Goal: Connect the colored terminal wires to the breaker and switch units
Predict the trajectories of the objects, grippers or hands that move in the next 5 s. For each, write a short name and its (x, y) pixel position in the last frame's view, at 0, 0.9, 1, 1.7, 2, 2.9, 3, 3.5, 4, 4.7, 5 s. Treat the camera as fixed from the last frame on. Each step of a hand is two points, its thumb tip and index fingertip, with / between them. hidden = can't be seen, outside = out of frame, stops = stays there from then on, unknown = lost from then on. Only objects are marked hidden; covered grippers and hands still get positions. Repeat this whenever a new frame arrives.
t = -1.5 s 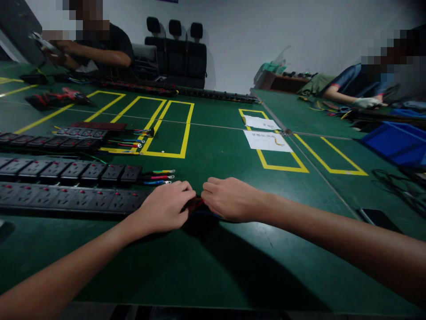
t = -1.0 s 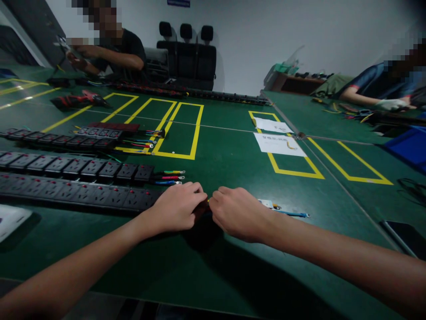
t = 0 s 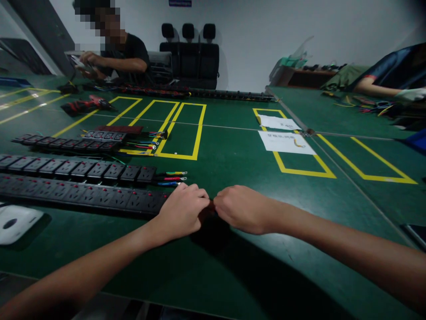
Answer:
bunch of red, yellow and blue terminal wires: (211, 207) (205, 202) (205, 203) (206, 206) (207, 208) (215, 206) (217, 206) (219, 208) (222, 209) stops
left hand: (200, 210)/(203, 213) (194, 202)/(203, 198) (194, 199)/(202, 197) (195, 202)/(201, 204) (196, 201)/(203, 205) (202, 209)/(209, 209) (203, 209)/(210, 210) (203, 211)/(214, 210) (203, 211)/(217, 211) stops
right hand: (217, 210)/(225, 218) (218, 209)/(217, 212) (215, 211)/(218, 215) (215, 212)/(220, 218) (219, 209)/(221, 215) (228, 212)/(226, 211) (229, 212)/(228, 212) (233, 219)/(234, 220) (233, 219)/(233, 221) (281, 196)/(268, 186) (267, 212)/(258, 200)

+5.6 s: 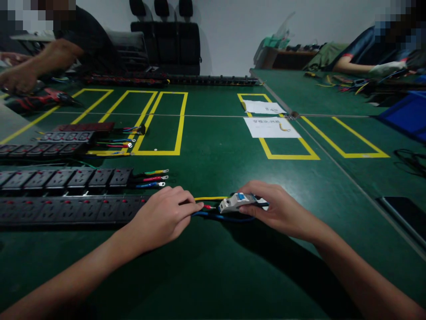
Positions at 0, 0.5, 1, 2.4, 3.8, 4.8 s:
white circuit breaker with blue switch: (238, 203) (231, 203) (227, 206) (224, 204) (220, 206) (226, 207)
bunch of red, yellow and blue terminal wires: (209, 208) (207, 208) (206, 208) (205, 206) (198, 207) (205, 208)
right hand: (240, 206)/(236, 202) (234, 205)/(228, 195) (230, 205)/(223, 192) (222, 211)/(221, 202) (216, 212)/(231, 214) (217, 202)/(225, 212)

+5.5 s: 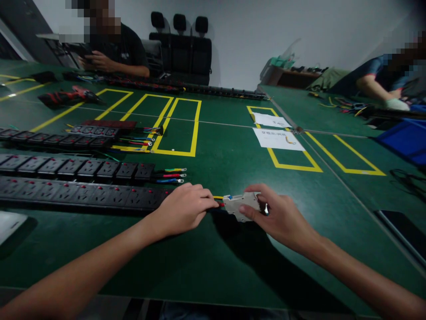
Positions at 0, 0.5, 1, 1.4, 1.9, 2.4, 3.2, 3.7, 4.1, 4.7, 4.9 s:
white circuit breaker with blue switch: (241, 205) (270, 186) (284, 206) (269, 188) (261, 192) (267, 197) (254, 202) (248, 205) stops
bunch of red, yellow and blue terminal wires: (220, 204) (224, 205) stops
left hand: (205, 209)/(217, 208) (204, 208)/(216, 206) (205, 208)/(217, 205) (206, 207)/(218, 204) (221, 205)/(222, 205) (219, 205)/(222, 206) (220, 205)/(220, 205) (219, 206)/(223, 203) (219, 211)/(224, 202) (221, 212)/(223, 204) (222, 213)/(224, 205)
right hand: (242, 207)/(245, 196) (267, 194)/(273, 185) (283, 192)/(273, 187) (268, 185)/(264, 175) (261, 188)/(257, 180) (265, 183)/(257, 181) (256, 201)/(245, 198) (253, 210)/(245, 196) (252, 210)/(247, 204) (250, 209)/(241, 205) (251, 208)/(247, 203)

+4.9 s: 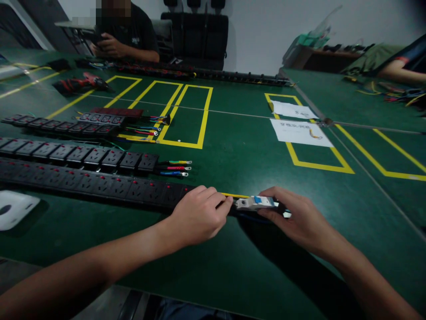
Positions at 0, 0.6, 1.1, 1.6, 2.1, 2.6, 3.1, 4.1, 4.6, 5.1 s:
left hand: (227, 211)/(230, 203) (223, 205)/(226, 205) (223, 204)/(225, 205) (224, 205)/(227, 206) (222, 205)/(227, 208) (221, 203)/(224, 200) (218, 206)/(223, 202) stops
right hand: (261, 209)/(256, 203) (264, 209)/(259, 202) (264, 208)/(261, 203) (263, 209)/(260, 205) (267, 214)/(258, 207) (258, 211)/(253, 204) (263, 211)/(248, 205) (254, 200)/(246, 202) (260, 202)/(255, 202) (271, 205)/(264, 201)

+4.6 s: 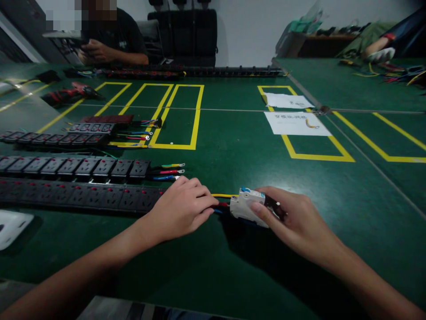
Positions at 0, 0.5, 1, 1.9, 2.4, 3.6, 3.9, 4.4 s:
white circuit breaker with blue switch: (249, 206) (259, 202) (263, 202) hidden hidden hidden (260, 203) (264, 203)
bunch of red, yellow and blue terminal wires: (223, 204) (224, 205) (223, 204) (213, 207) (217, 204) (222, 204) (225, 205) (216, 205)
left hand: (212, 210)/(216, 205) (212, 210)/(216, 205) (212, 210)/(217, 204) (203, 211)/(208, 203) (202, 210)/(207, 203) (203, 211)/(210, 205) (208, 213)/(220, 203) (206, 214)/(209, 198)
right hand: (254, 202)/(250, 203) (266, 205)/(259, 200) (270, 209)/(263, 195) (222, 204)/(228, 207) (226, 204)/(233, 206) (235, 208)/(239, 212) (268, 201)/(263, 194) (266, 207)/(260, 197)

